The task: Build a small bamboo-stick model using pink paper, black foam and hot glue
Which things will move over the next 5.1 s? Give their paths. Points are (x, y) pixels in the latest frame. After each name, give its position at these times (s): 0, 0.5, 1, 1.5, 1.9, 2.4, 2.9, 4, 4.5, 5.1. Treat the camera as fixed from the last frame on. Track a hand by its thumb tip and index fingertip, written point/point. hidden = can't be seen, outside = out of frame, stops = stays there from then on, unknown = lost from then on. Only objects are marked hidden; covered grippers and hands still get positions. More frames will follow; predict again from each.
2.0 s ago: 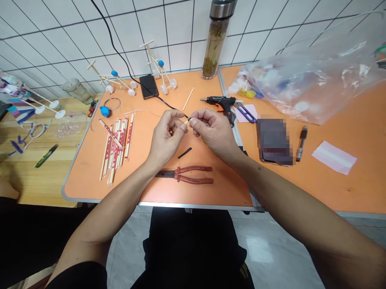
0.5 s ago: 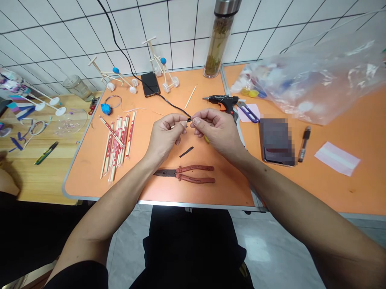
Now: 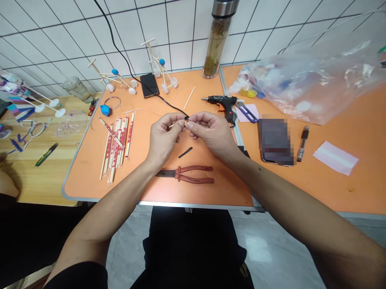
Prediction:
left hand: (188, 119)/(184, 120) (190, 120)/(185, 122) (195, 123)/(190, 124) (193, 123)/(190, 123) (192, 123)/(188, 127) (193, 120)/(186, 126) (192, 118)/(184, 125) (189, 114)/(182, 124) (188, 115)/(182, 122) (185, 121)/(185, 121)
right hand: (183, 122)/(189, 124) (183, 121)/(190, 122) (190, 122)/(195, 122) (188, 128)/(192, 128) (190, 128)/(191, 128) (188, 128)/(190, 126) (183, 128)/(188, 124) (186, 127)/(182, 122) stops

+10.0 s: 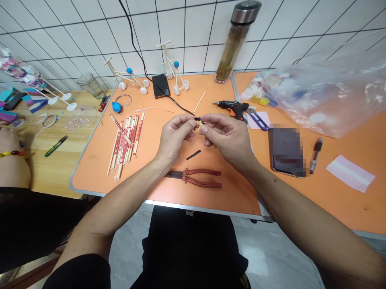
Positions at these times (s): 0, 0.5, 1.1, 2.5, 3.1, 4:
bamboo stick piece wrapped with black foam: (198, 120) (198, 122) (198, 120) (198, 123) (197, 125) (194, 133)
left hand: (199, 120)/(194, 122) (199, 120)/(195, 125) (193, 117)/(192, 119) (193, 125)/(195, 124) (195, 122)/(194, 125) (194, 133)/(192, 135)
right hand: (199, 128)/(199, 121) (198, 129)/(197, 122) (200, 128)/(199, 121) (198, 129)/(197, 123) (198, 130)/(196, 126) (203, 133)/(194, 133)

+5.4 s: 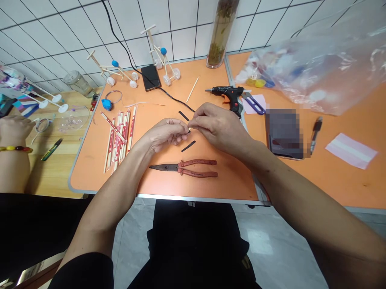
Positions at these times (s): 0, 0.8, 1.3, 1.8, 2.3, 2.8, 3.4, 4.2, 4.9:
bamboo stick piece wrapped with black foam: (189, 130) (190, 132) (183, 111) (185, 112) (186, 112) (194, 119) (198, 126) (196, 128) (182, 115)
left hand: (189, 132)/(187, 133) (192, 135)/(189, 137) (186, 109)/(183, 113) (190, 110)/(185, 117) (190, 112)/(186, 120) (199, 119)/(196, 125) (199, 127)/(197, 132) (198, 131)/(197, 133) (184, 117)/(183, 119)
right hand: (196, 124)/(187, 128) (195, 126)/(186, 131) (192, 118)/(191, 114) (189, 119)/(189, 114) (190, 121)/(188, 114) (192, 113)/(195, 114) (189, 116)/(199, 122) (189, 115)/(199, 121) (229, 106)/(236, 98)

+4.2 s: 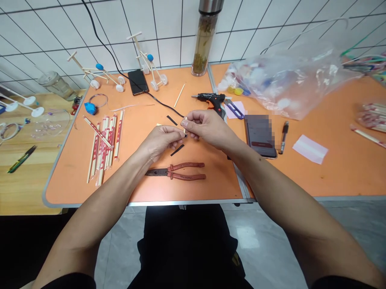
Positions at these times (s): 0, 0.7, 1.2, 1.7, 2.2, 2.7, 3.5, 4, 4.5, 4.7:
bamboo stick piece wrapped with black foam: (185, 132) (170, 120) (159, 113) (152, 109) (153, 110) (156, 111) stops
black hot glue gun: (213, 100) (212, 100) (212, 83) (200, 87) (190, 97) (188, 99) (186, 99) stops
left hand: (186, 136)/(185, 138) (172, 121)/(172, 124) (162, 111)/(160, 115) (155, 107)/(153, 112) (156, 107)/(155, 112) (158, 108)/(157, 113) stops
right hand: (177, 120)/(187, 126) (213, 111)/(219, 104) (210, 99)/(217, 95) (193, 99)/(198, 103) (191, 103)/(191, 109) (190, 105)/(189, 113) (189, 106)/(188, 113) (186, 107)/(188, 117) stops

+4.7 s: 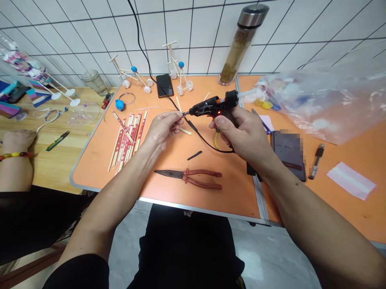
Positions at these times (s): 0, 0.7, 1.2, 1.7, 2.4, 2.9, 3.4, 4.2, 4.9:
right hand: (214, 114)/(214, 126) (212, 114)/(214, 123) (214, 114)/(215, 123) (211, 117)/(212, 122) (211, 117)/(210, 117) stops

